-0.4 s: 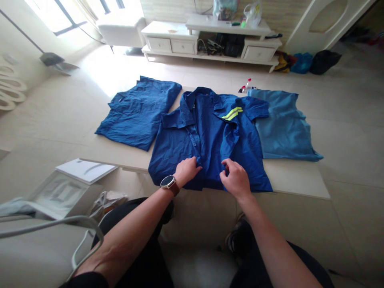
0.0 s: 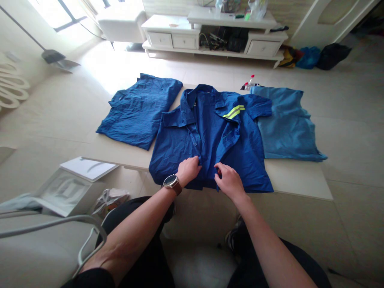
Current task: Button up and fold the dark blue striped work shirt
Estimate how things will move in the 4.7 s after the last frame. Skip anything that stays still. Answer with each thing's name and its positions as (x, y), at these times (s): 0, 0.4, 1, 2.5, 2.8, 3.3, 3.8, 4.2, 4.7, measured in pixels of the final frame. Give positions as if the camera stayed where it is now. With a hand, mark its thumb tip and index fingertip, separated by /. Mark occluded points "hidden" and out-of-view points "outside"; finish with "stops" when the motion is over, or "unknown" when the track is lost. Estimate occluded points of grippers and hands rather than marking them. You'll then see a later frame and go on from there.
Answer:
left hand: (200, 167)/(198, 164) (202, 166)/(198, 164) (200, 164)/(199, 164) (202, 163)/(200, 163) (203, 163)/(201, 163) (204, 163)/(202, 164) (203, 164)/(202, 164) (202, 166)/(204, 162) (202, 166)/(207, 165)
right hand: (217, 173)/(214, 169) (212, 172)/(214, 162) (210, 169)/(213, 160) (212, 169)/(210, 162) (209, 169)/(210, 162) (208, 170)/(209, 157) (215, 163)/(214, 160) (226, 162)/(223, 160) (226, 165)/(224, 155)

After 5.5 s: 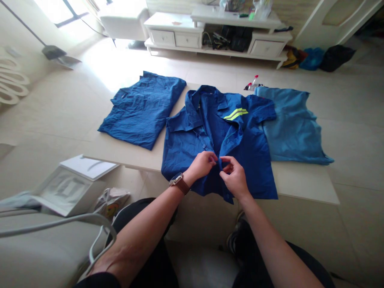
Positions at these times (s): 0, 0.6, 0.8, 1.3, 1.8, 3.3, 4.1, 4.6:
left hand: (214, 164)/(217, 162) (215, 161)/(220, 162) (214, 162)/(220, 163) (218, 165)/(222, 165) (219, 162)/(221, 164) (220, 164)/(217, 159) (216, 172)/(216, 165) (211, 163)/(210, 163)
right hand: (222, 172)/(219, 159) (220, 170)/(220, 160) (221, 167)/(221, 159) (221, 165)/(222, 161) (220, 164)/(221, 160) (224, 161)/(225, 164) (221, 164)/(226, 162) (225, 169)/(226, 165)

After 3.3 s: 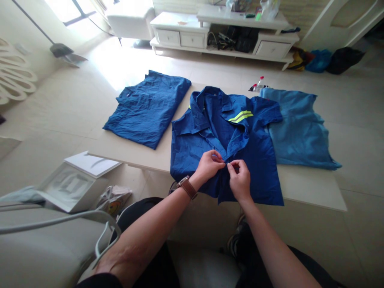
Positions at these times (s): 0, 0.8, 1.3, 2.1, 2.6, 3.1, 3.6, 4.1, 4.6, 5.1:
left hand: (225, 165)/(222, 160) (220, 173)/(220, 166) (215, 164)/(214, 165) (216, 155)/(211, 151) (214, 153)/(214, 154) (219, 161)/(217, 160) (219, 164)/(223, 160) (219, 165)/(224, 163) (217, 153)/(216, 156) (223, 154)/(212, 151)
right hand: (229, 163)/(230, 166) (226, 166)/(231, 163) (230, 171)/(231, 167) (228, 165)/(231, 165) (230, 164)/(232, 163) (233, 164)/(233, 166) (228, 165)/(227, 163) (225, 166)/(224, 164) (228, 167)/(227, 167) (231, 173)/(233, 175)

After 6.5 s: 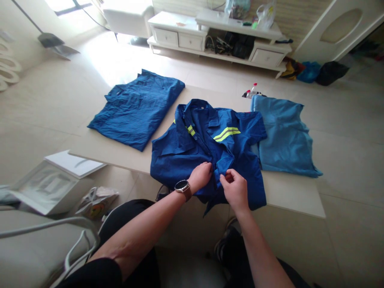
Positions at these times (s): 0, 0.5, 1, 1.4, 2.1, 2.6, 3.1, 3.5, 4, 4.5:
left hand: (210, 172)/(212, 172) (211, 171)/(216, 172) (212, 172)/(216, 174) (212, 174)/(219, 171) (219, 174)/(219, 166) (215, 173)/(217, 163) (213, 175)/(215, 167) (204, 162)/(205, 161) stops
right hand: (222, 174)/(222, 177) (225, 176)/(225, 176) (222, 173)/(223, 176) (220, 172)/(218, 173) (218, 173)/(217, 175) (218, 173)/(218, 175) (216, 173)/(218, 176) (213, 179)/(215, 180) (207, 184)/(209, 186) (219, 171)/(226, 167)

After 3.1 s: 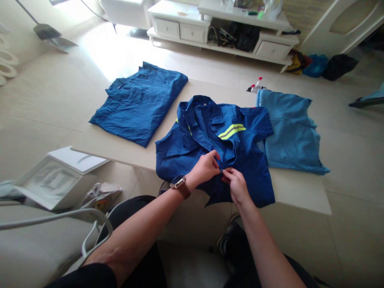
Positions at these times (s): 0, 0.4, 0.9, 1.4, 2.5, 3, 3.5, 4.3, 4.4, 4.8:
left hand: (218, 172)/(221, 163) (209, 158)/(210, 157) (210, 159)/(209, 159) (211, 159)/(209, 158) (213, 162)/(218, 159) (216, 164)/(220, 165) (217, 165)/(221, 166) (221, 168)/(224, 166) (222, 168)/(224, 166) (218, 169)/(219, 161)
right hand: (222, 169)/(224, 173) (219, 175)/(221, 177) (213, 181)/(214, 182) (225, 167)/(232, 163) (230, 165)/(230, 168) (225, 166)/(225, 168) stops

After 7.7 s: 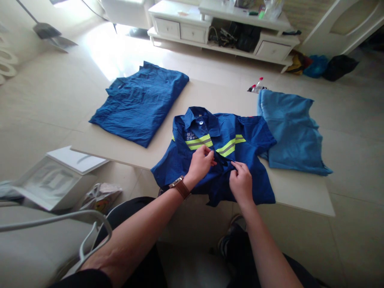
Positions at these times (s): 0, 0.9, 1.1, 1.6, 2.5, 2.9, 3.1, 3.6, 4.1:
left hand: (213, 152)/(211, 154) (216, 164)/(216, 167) (219, 164)/(218, 167) (220, 165)/(218, 169) (227, 166)/(223, 168) (224, 164)/(224, 166) (224, 164)/(224, 165) (219, 173)/(226, 171) (220, 175)/(225, 173)
right hand: (235, 169)/(230, 162) (232, 163)/(232, 167) (231, 164)/(232, 166) (226, 165)/(227, 166) (225, 167)/(223, 169) (226, 166)/(225, 168) (226, 165)/(226, 168) (227, 166)/(227, 171) (228, 166)/(231, 167)

